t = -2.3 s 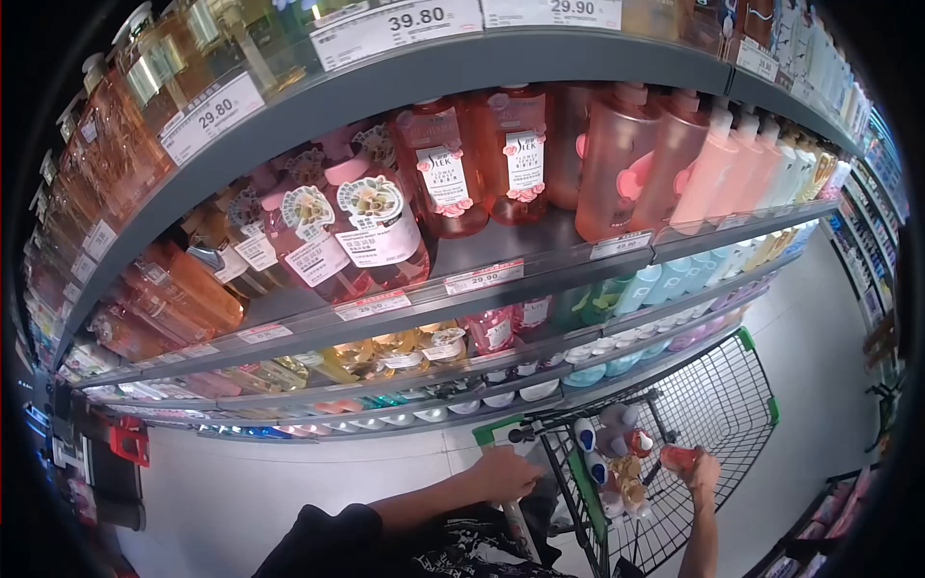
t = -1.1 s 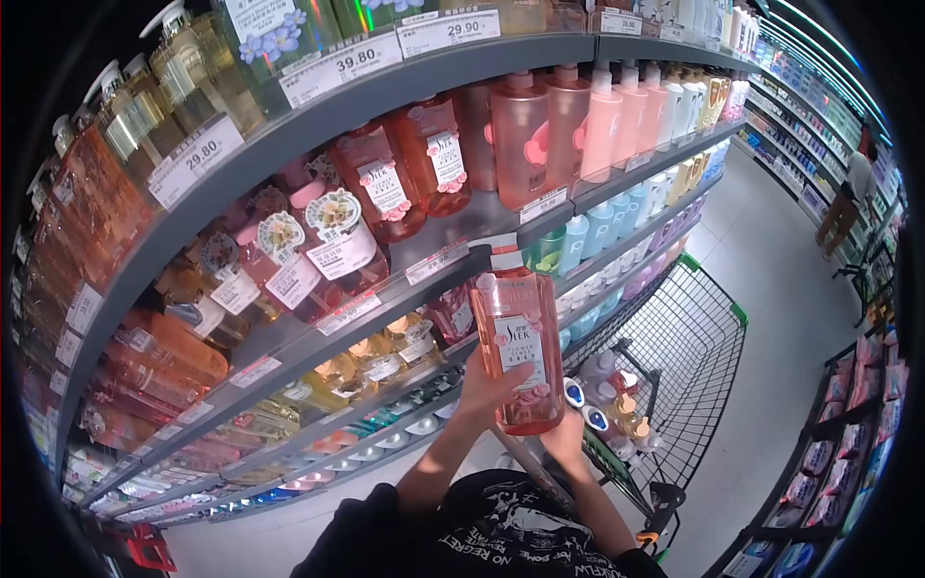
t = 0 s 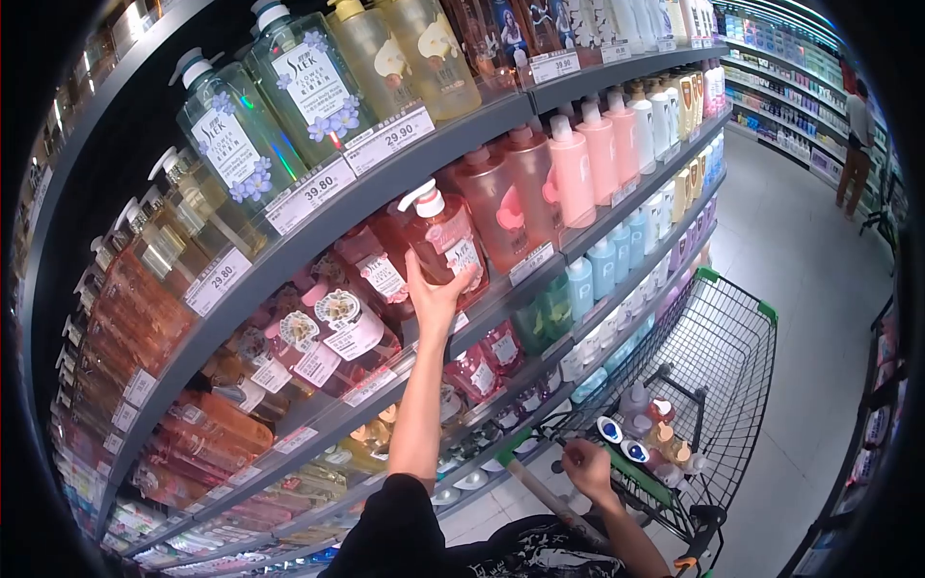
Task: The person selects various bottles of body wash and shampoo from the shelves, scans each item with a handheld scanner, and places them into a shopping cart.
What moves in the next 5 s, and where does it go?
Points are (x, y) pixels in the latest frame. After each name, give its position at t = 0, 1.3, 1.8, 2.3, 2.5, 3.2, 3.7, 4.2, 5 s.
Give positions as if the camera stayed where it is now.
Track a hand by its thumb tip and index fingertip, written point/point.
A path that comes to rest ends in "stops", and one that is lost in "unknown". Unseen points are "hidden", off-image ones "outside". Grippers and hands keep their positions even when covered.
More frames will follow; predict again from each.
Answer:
pink Slek pump bottle: (659, 412) (663, 407) (665, 398) (682, 360) (681, 339) (523, 410) (386, 325) (385, 276) (393, 275)
left hand: (475, 266)/(433, 241) (580, 435)/(584, 426) (581, 436)/(583, 428) (583, 434)/(586, 425) (587, 431)/(588, 420) (536, 428)/(513, 398) (433, 355)/(386, 320) (426, 291)/(366, 280) (418, 288)/(356, 284)
right hand: (565, 458)/(568, 453) (664, 419)/(676, 395) (658, 404)/(669, 388) (686, 361)/(695, 354) (691, 332)/(699, 321) (557, 351)/(552, 347) (560, 422)/(562, 422) (562, 425)/(563, 423) (559, 430)/(562, 429)

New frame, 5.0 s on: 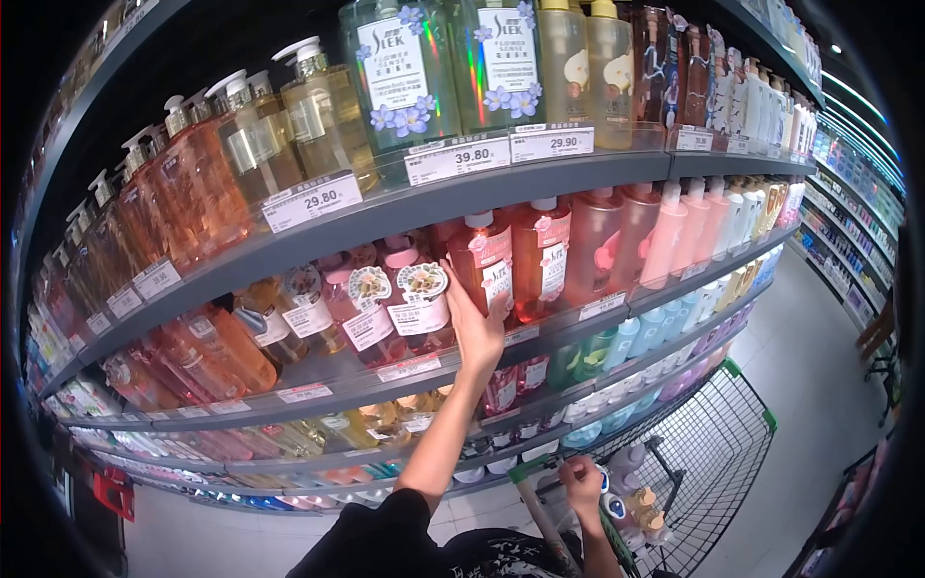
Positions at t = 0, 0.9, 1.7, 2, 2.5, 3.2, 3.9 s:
yellow pump bottle: (632, 510) (632, 510) (632, 510) (632, 510) (542, 556) (553, 552) (423, 500)
shopping cart with green trim: (676, 470) (669, 471) (627, 512) (590, 531) (562, 540) (518, 548) (514, 551)
left hand: (508, 292)/(446, 263) (561, 520)/(547, 522) (472, 557)/(461, 561) (429, 569)/(417, 575) outside (351, 565)/(342, 564) (358, 530)/(368, 495)
right hand: (565, 467)/(567, 467) (586, 467)/(584, 465) (577, 558)/(583, 550) (620, 547)/(626, 543) (525, 569)/(540, 553) (536, 555)/(556, 539) (350, 496)/(380, 459)

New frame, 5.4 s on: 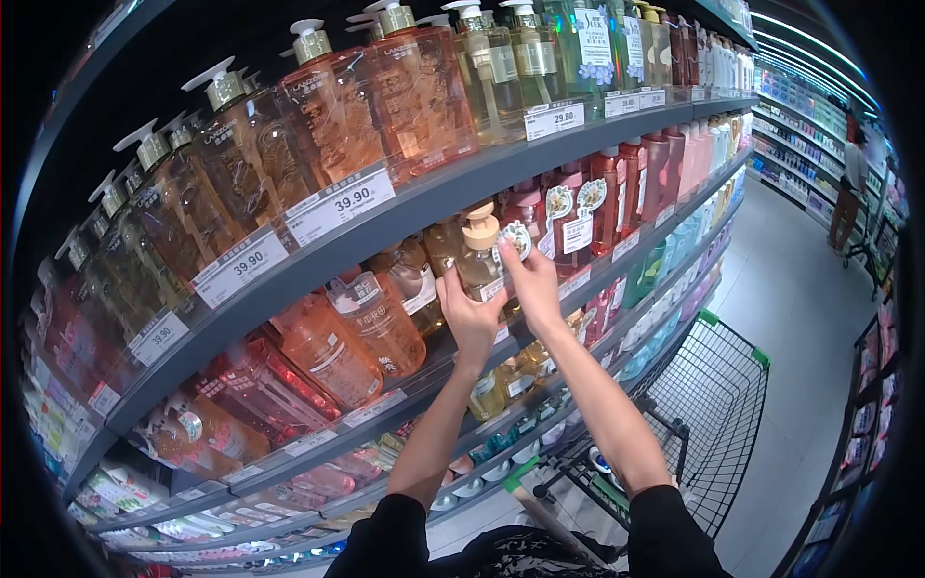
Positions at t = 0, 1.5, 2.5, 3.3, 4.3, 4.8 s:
yellow pump bottle: hidden (664, 474) (675, 453) (626, 406) (440, 289) (440, 288)
left hand: (510, 286)/(472, 261) (579, 493)/(584, 483) (579, 486)/(581, 470) (628, 441)/(611, 400) (469, 311)/(417, 289) (458, 300)/(412, 290)
right hand: (503, 245)/(499, 250) (659, 486)/(668, 469) (687, 451)/(690, 447) (643, 389)/(627, 345) (480, 348)/(479, 321) (551, 447)/(552, 437)

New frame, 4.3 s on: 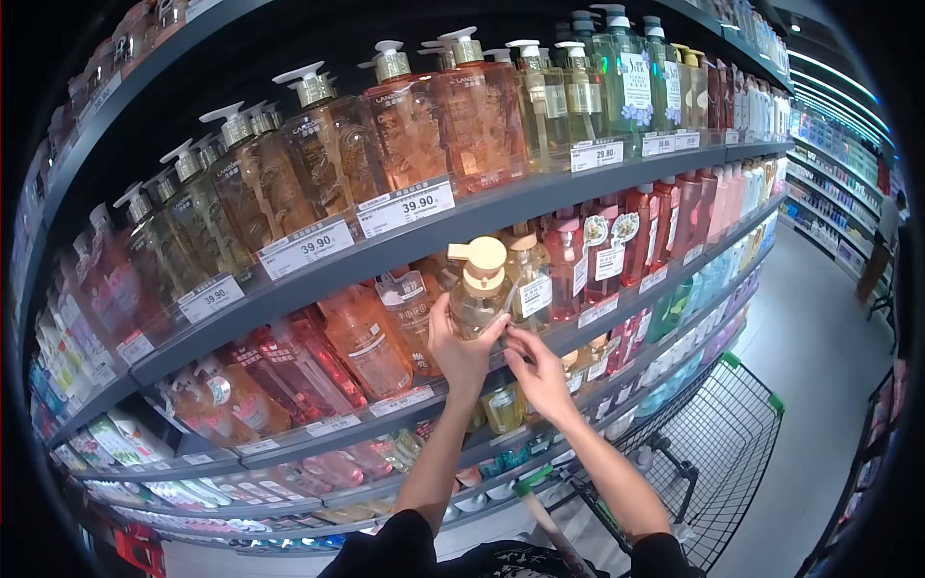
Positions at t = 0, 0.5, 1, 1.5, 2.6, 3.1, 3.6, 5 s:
shopping cart with green trim: (687, 455) (687, 455) (687, 455) (687, 455) (656, 473) (659, 494) (644, 508) outside
left hand: (504, 319)/(459, 294) (495, 310)/(454, 296) (487, 316)/(442, 296) (474, 322)/(447, 309) outside outside outside outside
right hand: (510, 354)/(512, 330) (561, 460)/(564, 451) (530, 487)/(530, 482) (530, 486)/(529, 481) (518, 491)/(529, 487) (506, 505)/(518, 505) (487, 524)/(498, 522) (319, 571)/(333, 568)

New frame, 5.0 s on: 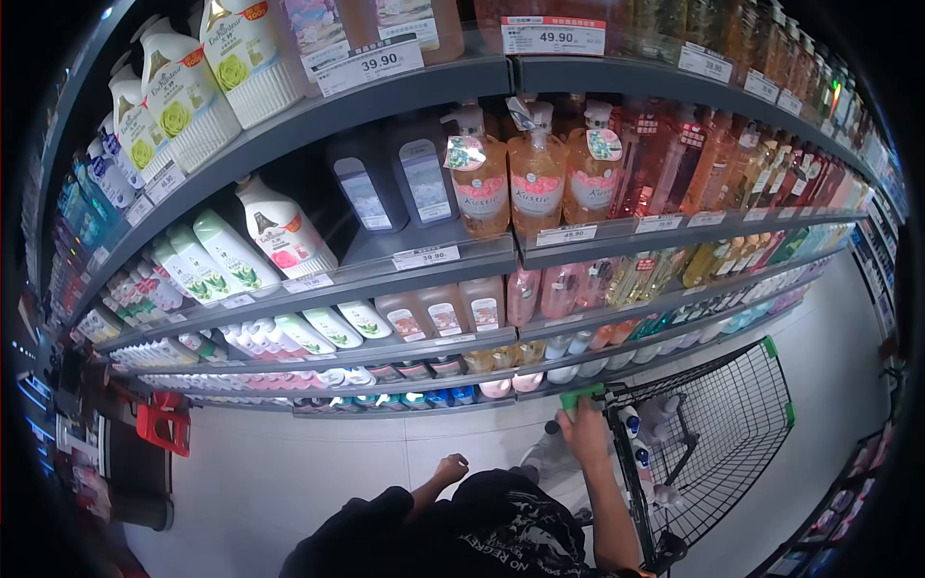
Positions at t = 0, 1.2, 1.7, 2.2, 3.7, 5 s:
purple pump bottle: hidden (572, 457) (572, 457) (582, 459) (596, 450) (362, 227)
shopping cart with green trim: (697, 433) (611, 475) (614, 474) (634, 471) (630, 466) (629, 464)
left hand: (465, 469)/(467, 464) (458, 418)/(468, 427) (448, 414)/(453, 424) (451, 414)/(457, 424) (457, 415)/(463, 422) (403, 257)/(394, 230)
right hand: (560, 414)/(578, 406) (520, 462)/(535, 456) (578, 517)/(580, 518) (564, 471)/(592, 464) (589, 475)/(611, 454) (492, 394)/(501, 383)

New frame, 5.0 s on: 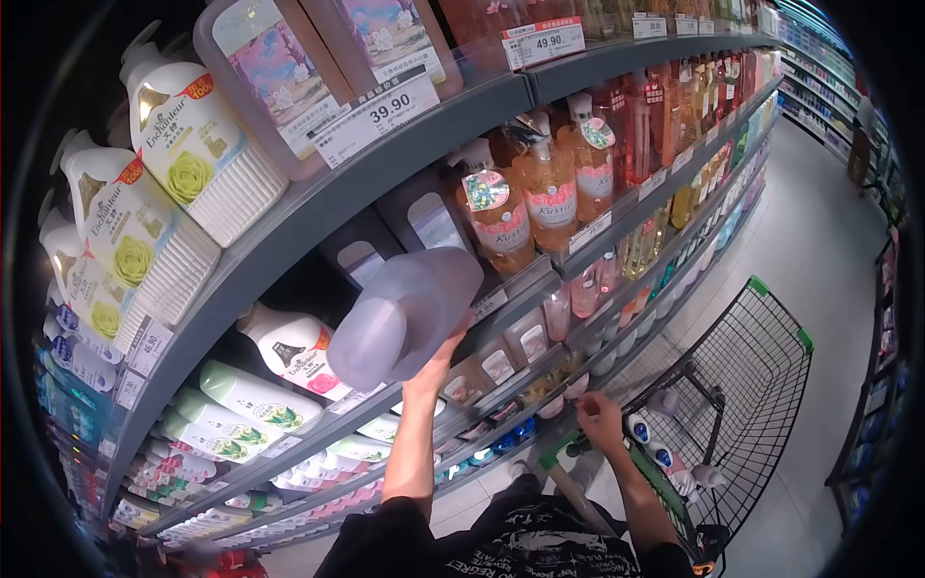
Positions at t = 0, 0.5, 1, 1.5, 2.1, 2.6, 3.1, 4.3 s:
purple pump bottle: (412, 311) (440, 250) (441, 245) (448, 257) stops
purple pump bottle: (663, 403) (663, 403) (663, 403) (663, 403) (665, 401) (693, 388) (628, 384) (380, 306)
left hand: (468, 323)/(443, 300) (480, 282)/(420, 254) (474, 270)/(408, 254) (527, 414)/(526, 406) (460, 531)/(457, 526) (500, 456)/(499, 453) (627, 427)/(613, 375) (422, 329)/(361, 307)
right hand: (580, 411)/(583, 398) (583, 410)/(585, 401) (585, 408)/(586, 399) (689, 382)/(692, 374) (663, 413)/(671, 391) (699, 404)/(702, 377) (636, 378)/(641, 330) (593, 403)/(595, 400)

